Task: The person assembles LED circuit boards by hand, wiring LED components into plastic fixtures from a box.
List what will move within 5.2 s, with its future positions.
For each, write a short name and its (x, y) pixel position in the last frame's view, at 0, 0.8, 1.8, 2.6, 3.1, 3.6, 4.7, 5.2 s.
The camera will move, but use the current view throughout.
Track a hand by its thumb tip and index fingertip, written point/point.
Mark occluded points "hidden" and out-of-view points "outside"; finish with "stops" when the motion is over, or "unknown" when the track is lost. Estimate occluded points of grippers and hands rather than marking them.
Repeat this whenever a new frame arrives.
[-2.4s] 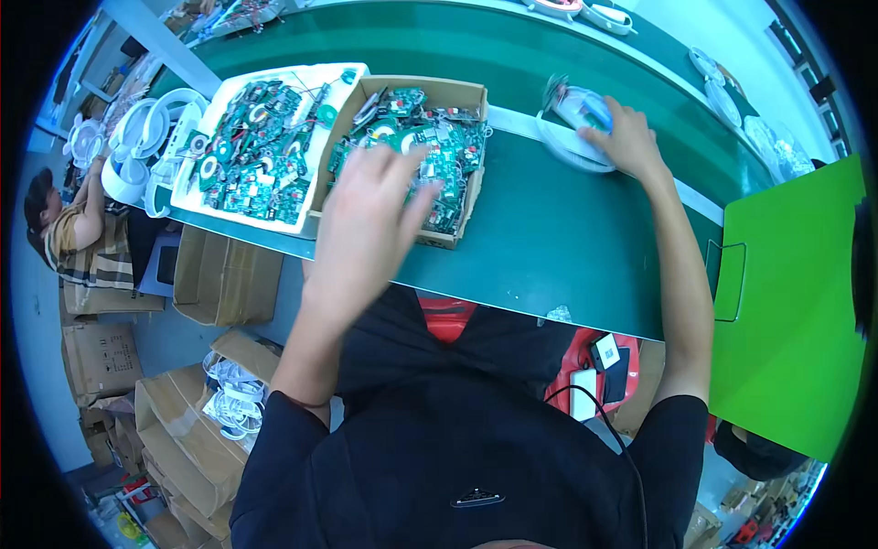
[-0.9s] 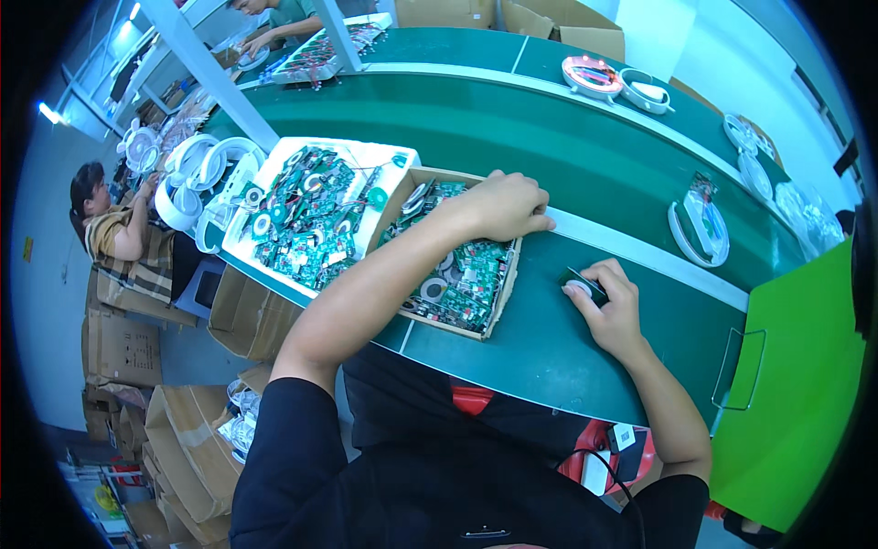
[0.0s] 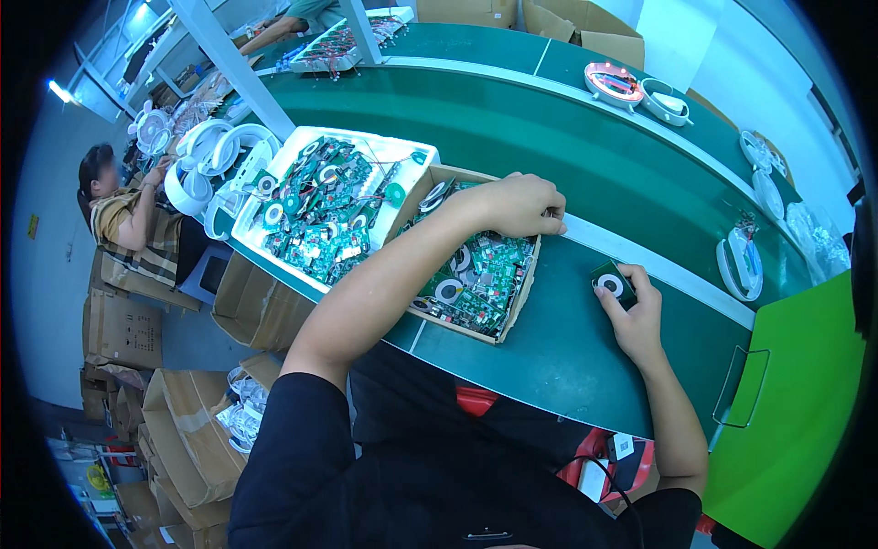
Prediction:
green circuit board with white disc: (612, 285) (615, 284) (625, 270) (610, 257) (609, 267) (617, 279) (619, 261) (621, 282)
right hand: (600, 290)/(610, 276) (599, 288)/(610, 281) (607, 288)/(645, 232) (623, 284)/(630, 228) (638, 271)/(621, 233) (616, 289)/(631, 249) (627, 289)/(639, 233) (609, 288)/(618, 261)

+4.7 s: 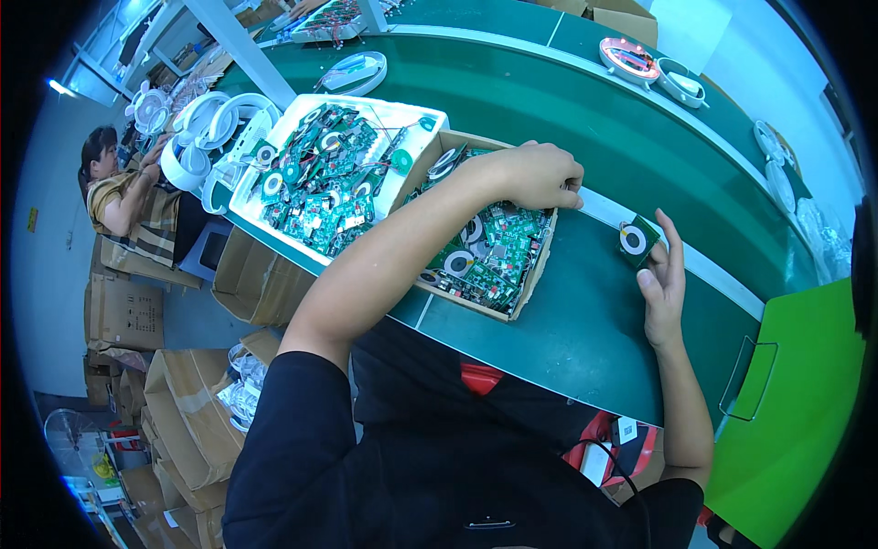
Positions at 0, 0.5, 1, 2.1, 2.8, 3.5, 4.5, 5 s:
green circuit board with white disc: (637, 240) (636, 263) (636, 266) (655, 234) (692, 261) (578, 366) (574, 318) (584, 307)
white ring fixture with blue battery: (354, 74) (354, 74) (354, 74) (516, 111) (647, 325) stops
right hand: (645, 271)/(657, 213) (624, 268)/(634, 240) (621, 270)/(633, 236) (652, 239)/(674, 205) (713, 251)/(690, 236) (574, 273)/(577, 256) (606, 315)/(614, 308) (596, 322)/(602, 319)

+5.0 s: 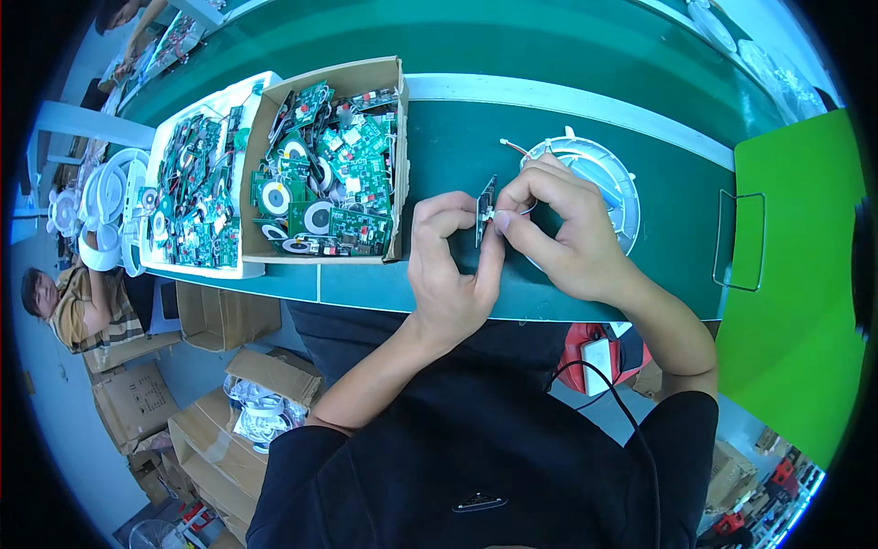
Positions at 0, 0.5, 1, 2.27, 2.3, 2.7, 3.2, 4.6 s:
green circuit board with white disc: (486, 210) (498, 195) (493, 207) (503, 237) (504, 234) (499, 237) (485, 201) (481, 195)
left hand: (494, 225)/(470, 215) (491, 225)/(483, 211) (494, 216)/(475, 204) (503, 249)/(489, 233) (503, 247)/(489, 231) (493, 248)/(481, 237) (479, 215)/(462, 188) (467, 209)/(467, 165)
right hand: (506, 224)/(513, 217) (512, 216)/(519, 214) (525, 203)/(523, 181) (521, 244)/(532, 228) (521, 243)/(531, 227) (510, 187)/(513, 170) (514, 218)/(513, 201) (515, 202)/(510, 185)

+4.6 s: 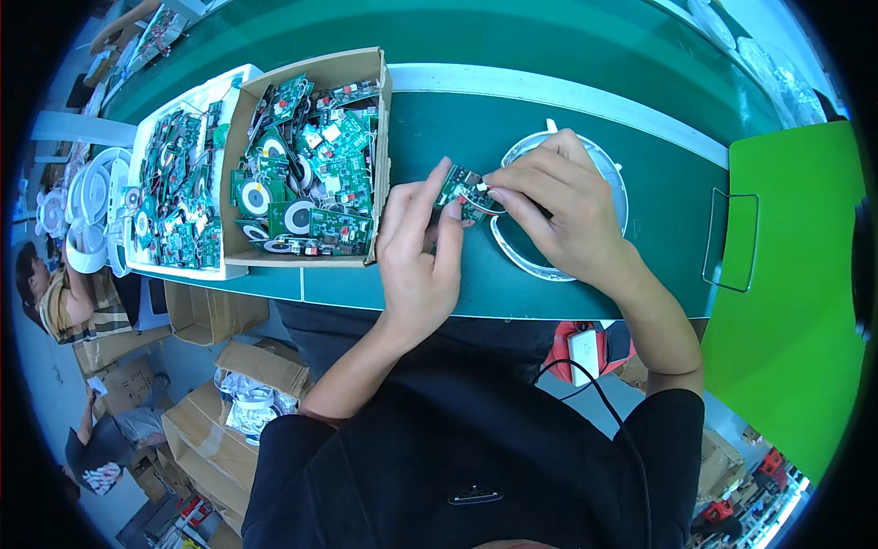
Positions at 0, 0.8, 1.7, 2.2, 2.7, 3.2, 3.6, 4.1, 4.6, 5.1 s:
green circuit board with white disc: (465, 192) (484, 194) (474, 206) (480, 136) (500, 141) (497, 160) (501, 156) (505, 153) (514, 163) (511, 163)
left hand: (451, 206)/(451, 161) (466, 226)/(477, 183) (458, 223)/(459, 190) (467, 160)/(470, 127) (475, 159)/(478, 131) (503, 164)/(485, 140) (489, 172)/(489, 151) (497, 166)/(494, 150) (502, 173)/(507, 153) (501, 171)/(501, 152)
right hand: (500, 200)/(495, 183) (503, 212)/(508, 204) (538, 169)/(541, 148) (524, 171)/(517, 159) (527, 160)/(524, 148) (524, 157)/(525, 146) (522, 163)/(523, 154) (522, 172)/(528, 171) stops

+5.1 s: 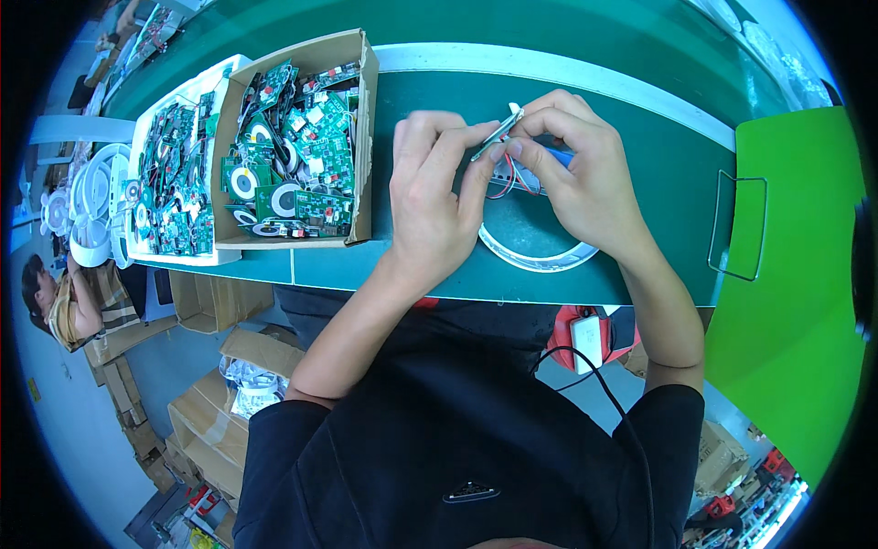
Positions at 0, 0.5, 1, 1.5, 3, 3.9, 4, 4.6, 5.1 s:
green circuit board with white disc: (495, 136) (502, 140) (482, 123) hidden hidden hidden hidden hidden hidden
white ring fixture with blue battery: (540, 192) (540, 192) (541, 191) (568, 31) hidden hidden hidden hidden hidden
green circuit board with white disc: hidden hidden hidden hidden (532, 104) (554, 126) (555, 127) (550, 118) (554, 113)
left hand: (489, 147)/(489, 127) (498, 156)/(496, 136) (488, 144)/(470, 106) (379, 156)/(373, 127) (327, 35)/(329, 31) (337, 44)/(332, 52) (341, 47)/(334, 54) (331, 44)/(328, 48) (346, 39)/(339, 43)
right hand: (514, 146)/(520, 143) (515, 144)/(519, 140) (545, 207)/(522, 96) (574, 81)/(583, 77) (532, 123)/(527, 132) (569, 112)/(569, 144) (569, 112)/(576, 147) (553, 102)/(577, 130) (573, 100)/(587, 119)

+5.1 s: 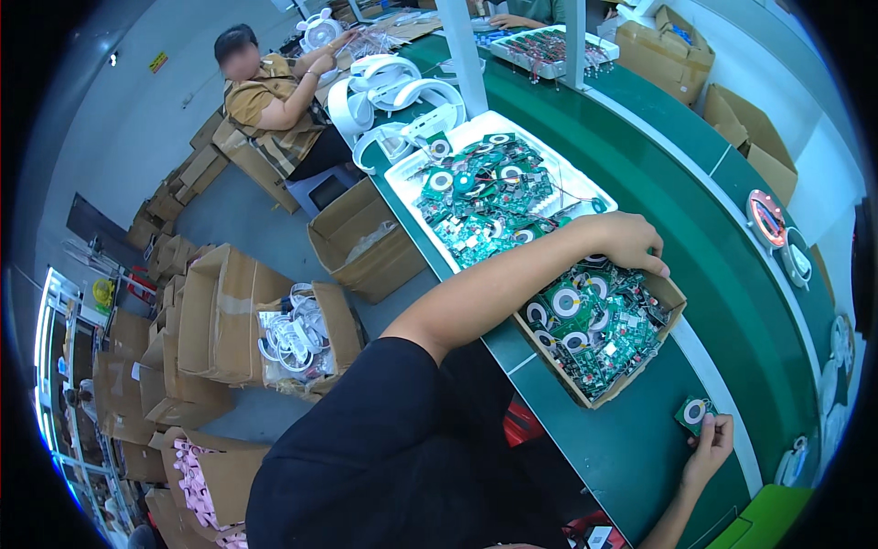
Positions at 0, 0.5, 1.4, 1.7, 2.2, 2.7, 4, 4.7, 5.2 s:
green circuit board with white disc: (694, 413) (692, 414) (685, 410) (686, 410) (689, 409) (689, 409) (769, 419) (617, 437) (604, 438)
white ring fixture with blue battery: hidden (498, 82) (498, 82) (498, 82) (498, 82) (498, 82) (711, 411) (670, 456) (670, 456)
left hand: (664, 277)/(649, 262) (660, 276)/(647, 260) (660, 273)/(646, 261) (656, 270)/(646, 260) (655, 271)/(646, 260) (604, 154)/(587, 138) (669, 432)/(676, 428) (605, 446)/(616, 430) (577, 458)/(616, 434)
right hand: (709, 414)/(704, 429) (710, 413)/(704, 429) (699, 411)/(696, 427) (701, 409)/(696, 425) (702, 409)/(697, 425) (702, 409)/(696, 426) (780, 435)/(764, 442) (676, 417)/(681, 411) (657, 410)/(661, 409)

